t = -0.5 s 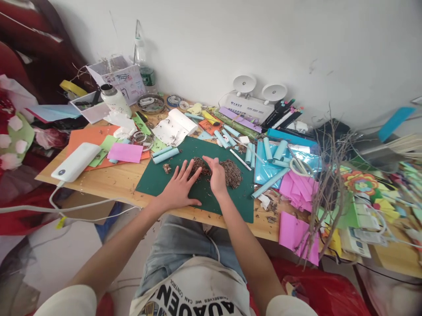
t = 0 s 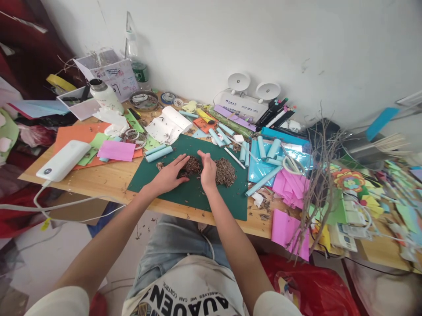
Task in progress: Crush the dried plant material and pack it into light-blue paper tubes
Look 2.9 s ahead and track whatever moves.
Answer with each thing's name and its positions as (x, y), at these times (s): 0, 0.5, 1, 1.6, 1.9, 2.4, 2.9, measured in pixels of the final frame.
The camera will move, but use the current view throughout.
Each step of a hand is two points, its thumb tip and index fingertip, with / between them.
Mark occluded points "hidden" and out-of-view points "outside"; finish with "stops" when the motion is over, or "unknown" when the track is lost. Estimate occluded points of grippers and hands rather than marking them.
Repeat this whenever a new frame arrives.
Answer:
clump of brown dried plant material: (193, 166) (185, 167) (201, 155) (189, 160) (191, 160) stops
left hand: (192, 178)/(192, 156) (163, 151)/(173, 146) (176, 152)/(183, 153) (192, 150)/(195, 151) (187, 146)/(196, 141) (184, 144)/(195, 135) (185, 141)/(198, 136)
right hand: (208, 152)/(196, 151) (175, 173)/(184, 153) (191, 151)/(192, 156) (192, 149)/(188, 147) (180, 147)/(181, 134) (180, 141)/(188, 119) (192, 145)/(198, 126)

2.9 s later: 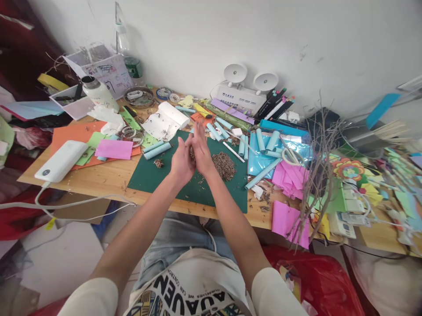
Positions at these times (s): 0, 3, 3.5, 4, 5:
clump of brown dried plant material: (192, 155) (199, 165) hidden hidden (197, 163)
left hand: (183, 136)/(195, 131) (199, 142)/(203, 124) unknown

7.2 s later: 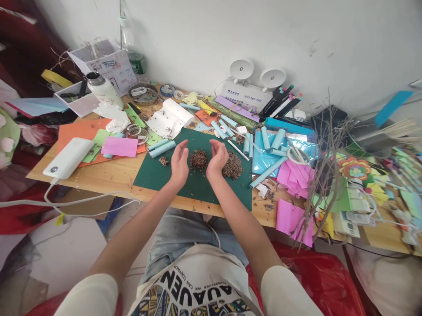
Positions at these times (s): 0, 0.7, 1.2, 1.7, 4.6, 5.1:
clump of brown dried plant material: (198, 160) (198, 160) (198, 160) (198, 160) (196, 147) (201, 156)
left hand: (186, 149)/(189, 144) (198, 181)/(196, 185) unknown
right hand: (222, 144)/(209, 143) (242, 140)/(213, 137) (208, 134)/(208, 115) (205, 136)/(204, 124) (198, 144)/(198, 133) (205, 135)/(203, 129)

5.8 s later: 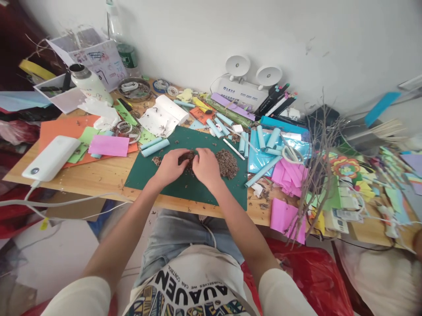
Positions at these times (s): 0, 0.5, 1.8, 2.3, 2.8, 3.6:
left hand: (189, 160)/(192, 152) (178, 147)/(187, 142) unknown
right hand: (198, 155)/(194, 150) (200, 146)/(193, 149) (190, 149)/(190, 153) (186, 140)/(181, 136) (170, 143)/(170, 125) (186, 140)/(187, 121)

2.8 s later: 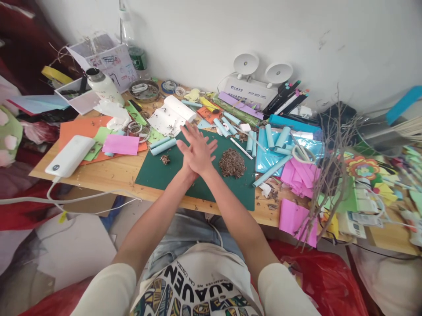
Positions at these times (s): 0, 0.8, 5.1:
right hand: (179, 142)/(179, 125) (195, 139)/(195, 120) (229, 132)/(210, 114)

